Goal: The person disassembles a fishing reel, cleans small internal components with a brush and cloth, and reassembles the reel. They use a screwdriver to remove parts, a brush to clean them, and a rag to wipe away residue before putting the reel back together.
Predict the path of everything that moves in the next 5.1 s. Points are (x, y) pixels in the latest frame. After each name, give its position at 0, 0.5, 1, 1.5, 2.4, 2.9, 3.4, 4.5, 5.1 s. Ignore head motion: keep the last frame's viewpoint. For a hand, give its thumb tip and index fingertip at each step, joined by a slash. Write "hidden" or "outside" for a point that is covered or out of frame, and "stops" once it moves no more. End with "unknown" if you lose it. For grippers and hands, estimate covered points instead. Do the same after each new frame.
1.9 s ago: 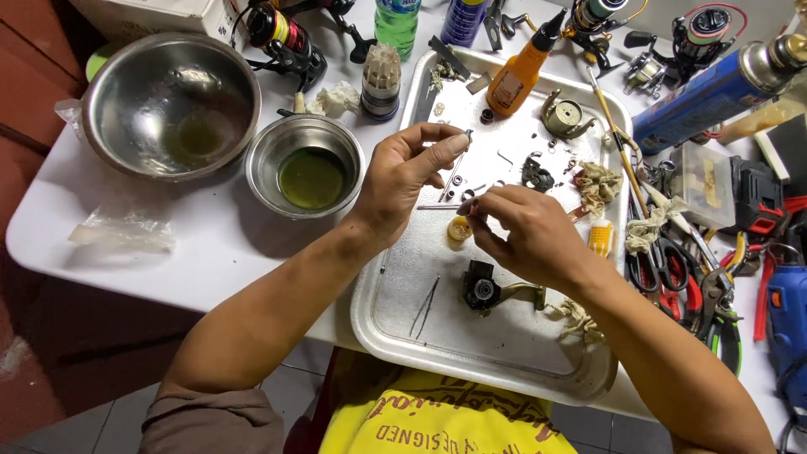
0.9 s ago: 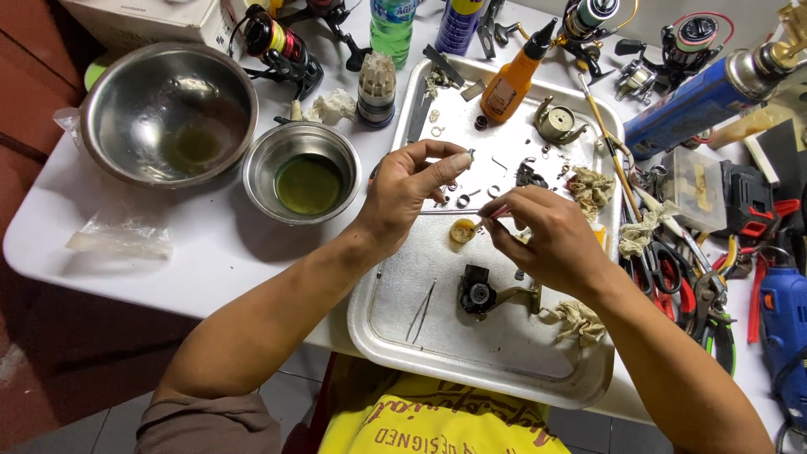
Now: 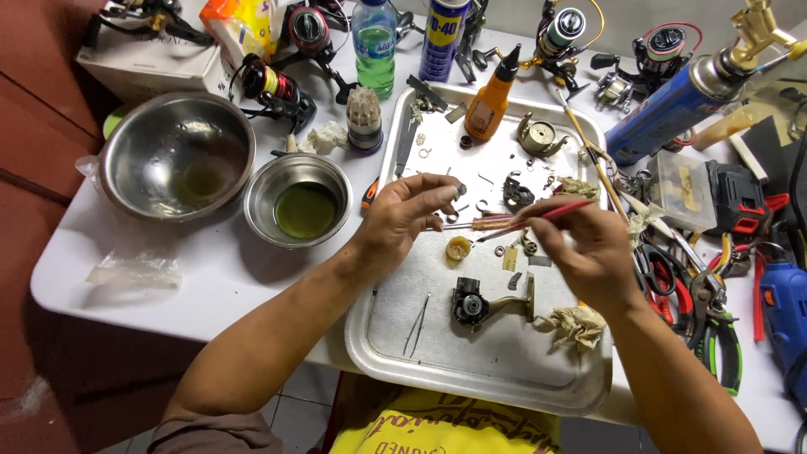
red-handled small brush: (535, 221) (572, 224) (575, 224) (590, 231) (558, 278) (505, 283) (592, 256) (586, 230) (584, 238)
tiny dark metal reel part: (460, 189) (487, 238) (490, 250) (491, 250) (483, 226) (480, 218) (478, 219) (493, 240) (498, 255)
left hand: (450, 189)/(459, 181) (481, 241)/(482, 243) (483, 252)/(486, 250) (486, 252)/(489, 250) (474, 230)/(482, 225) (471, 214)/(480, 208) (469, 222)/(478, 217) (483, 244)/(487, 244) (489, 256)/(492, 255)
right hand: (527, 221)/(516, 212) (576, 231)/(575, 214) (575, 233)/(569, 219) (583, 241)/(584, 224) (547, 280)/(558, 276) (496, 278)/(503, 286) (574, 254)/(584, 244) (581, 228)/(581, 226) (570, 240)/(574, 235)

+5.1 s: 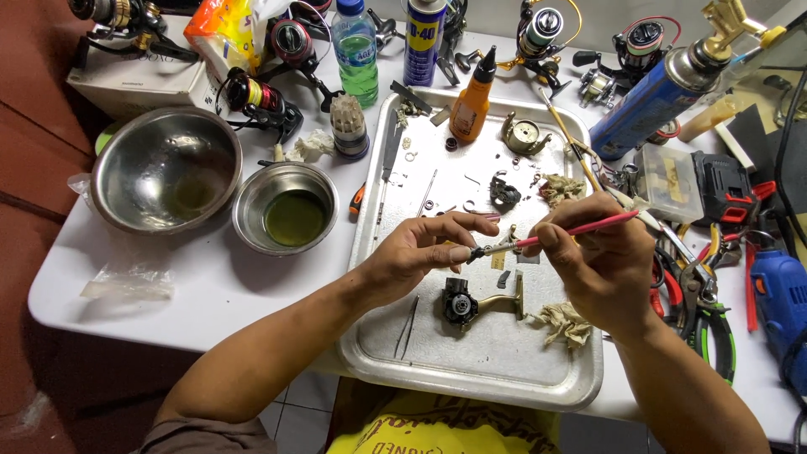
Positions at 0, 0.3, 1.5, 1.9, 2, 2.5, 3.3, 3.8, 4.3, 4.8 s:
red-handled small brush: (556, 233) (560, 241) (565, 255) (563, 262) (584, 263) (587, 227) (520, 252) (523, 260) (532, 272) (525, 270)
tiny dark metal reel part: (475, 253) (479, 261) (479, 256) (479, 255) (478, 253) (470, 248) (486, 269) (488, 273) (493, 287) (487, 283)
left hand: (466, 255)/(470, 254) (470, 263)/(476, 258) (471, 259)/(477, 257) (472, 258)/(478, 255) (469, 255)/(474, 255) (465, 248)/(471, 244) (479, 272)/(486, 266) (479, 276)/(484, 272) (493, 289)/(495, 276) (483, 287)/(486, 273)
right hand: (543, 236)/(547, 231) (541, 240)/(545, 233) (545, 251)/(552, 247) (541, 254)/(554, 256) (561, 259)/(571, 258) (570, 220)/(550, 206) (492, 276)/(491, 258) (493, 275)/(491, 264) (500, 290)/(497, 283) (494, 283)/(491, 273)

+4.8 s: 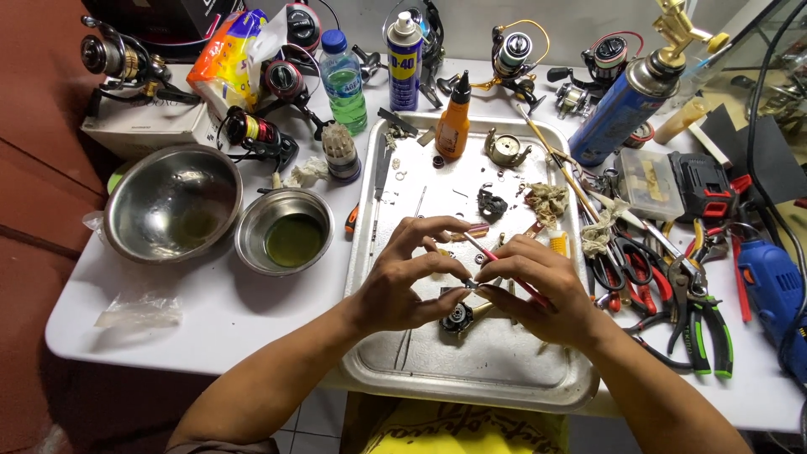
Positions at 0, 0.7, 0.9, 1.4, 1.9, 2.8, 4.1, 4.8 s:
red-handled small brush: (507, 271) (484, 250) (480, 254) (478, 253) (559, 237) (549, 252) (529, 280) (533, 287)
tiny dark metal reel part: (472, 285) (434, 233) (438, 236) (442, 240) (454, 254) (462, 265) (467, 276) (467, 275)
left hand: (469, 290)/(469, 276) (433, 239)/(426, 230) (437, 243)/(428, 233) (438, 245)/(433, 237) (451, 261)/(444, 247) (454, 269)/(457, 261) (465, 276)/(463, 273) (463, 278)/(460, 273)
right hand: (480, 286)/(475, 276) (474, 254)/(462, 240) (463, 257)/(455, 247) (462, 258)/(454, 250) (561, 240)/(544, 233) (544, 249)/(527, 248) (504, 282)/(503, 272) (516, 292)/(505, 280)

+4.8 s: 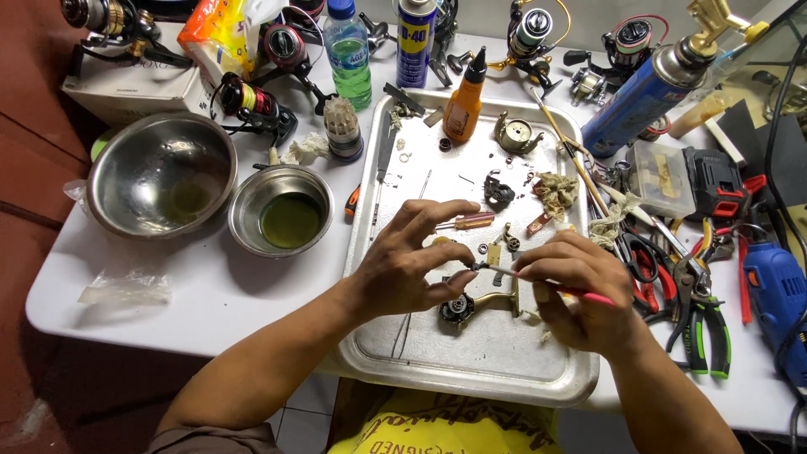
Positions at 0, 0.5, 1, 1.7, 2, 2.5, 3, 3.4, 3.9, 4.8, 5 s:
red-handled small brush: (550, 285) (523, 250) (521, 265) (518, 269) (533, 254) (516, 249) (511, 250) (523, 250) (527, 242) (499, 242) (495, 251)
tiny dark metal reel part: (477, 267) (476, 270) (480, 274) (479, 273) (489, 256) (485, 255) (481, 257) (485, 257) (469, 248) (453, 226) (455, 227)
left hand: (472, 269)/(470, 264) (471, 275)/(472, 264) (474, 277)/(477, 266) (476, 280)/(480, 260) (468, 259)/(456, 243) (479, 261)/(474, 250) (473, 255)/(473, 252) (475, 269)/(488, 245) (465, 255)/(467, 243) (448, 232)/(448, 220) (450, 235)/(452, 223)
right hand: (532, 289)/(518, 276) (489, 275)/(488, 250) (487, 279)/(482, 268) (483, 277)/(484, 272) (496, 262)/(495, 258) (492, 265)/(491, 260) (490, 270)/(487, 260) (487, 263)/(490, 259) (491, 274)/(490, 230) (504, 249)/(491, 235) (498, 254)/(489, 244)

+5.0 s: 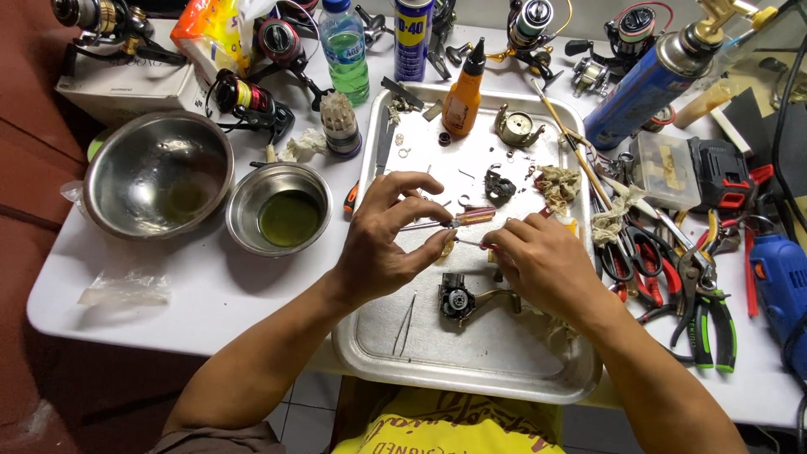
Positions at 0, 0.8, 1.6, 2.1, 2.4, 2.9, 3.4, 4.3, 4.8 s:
tiny dark metal reel part: (454, 224) (461, 232) (463, 231) (468, 259) (465, 272) (471, 268) (470, 271) (476, 278) (463, 240)
crumpled beige rag: (550, 325) (550, 325) (560, 322) (485, 272) (526, 255) (568, 246) (543, 311) (554, 311) (554, 311)
left hand: (448, 232)/(451, 221) (458, 237)/(457, 227) (456, 232)/(457, 229) (463, 258)/(466, 252) (461, 271)/(466, 264) (465, 275)/(471, 261) (466, 276)/(467, 266) (475, 283)/(469, 269) (457, 251)/(459, 241)
right hand: (499, 250)/(490, 240) (491, 259)/(490, 242) (567, 325)/(565, 301) (496, 274)/(482, 262) (527, 252)/(523, 232) (563, 252)/(562, 241) (548, 322)/(552, 296) (486, 291)/(492, 263) (497, 273)/(497, 262)

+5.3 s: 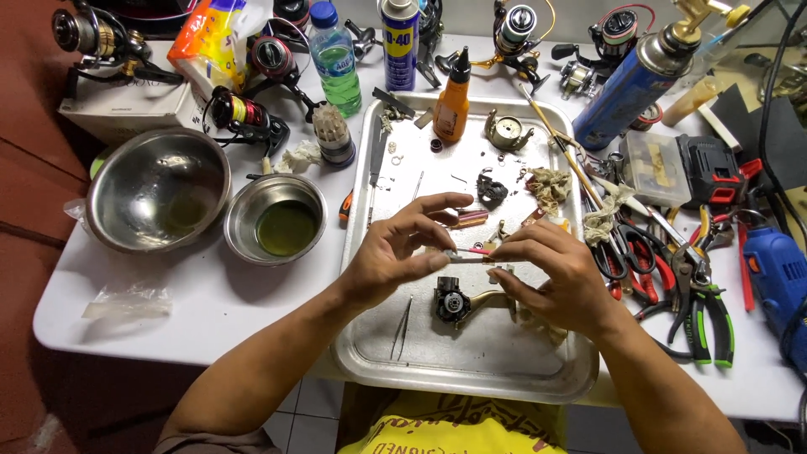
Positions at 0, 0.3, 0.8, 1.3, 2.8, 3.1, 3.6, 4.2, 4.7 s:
tiny dark metal reel part: (451, 255) (475, 286) (479, 287) (473, 285) (446, 237) (446, 237) (450, 240) (451, 253) (426, 217)
left hand: (449, 260)/(457, 248) (472, 294)/(474, 277) (471, 294)/(478, 281) (473, 292)/(469, 278) (437, 234)/(441, 227) (437, 233)/(444, 229) (441, 237)/(448, 236) (440, 252)/(447, 251) (413, 219)/(426, 217)
right hand: (492, 269)/(491, 257) (486, 289)/(488, 272) (484, 288)/(484, 276) (483, 285)/(487, 270) (498, 261)/(498, 252) (491, 262)/(489, 251) (460, 248)/(454, 237) (456, 238)/(445, 231) (484, 258)/(475, 239)

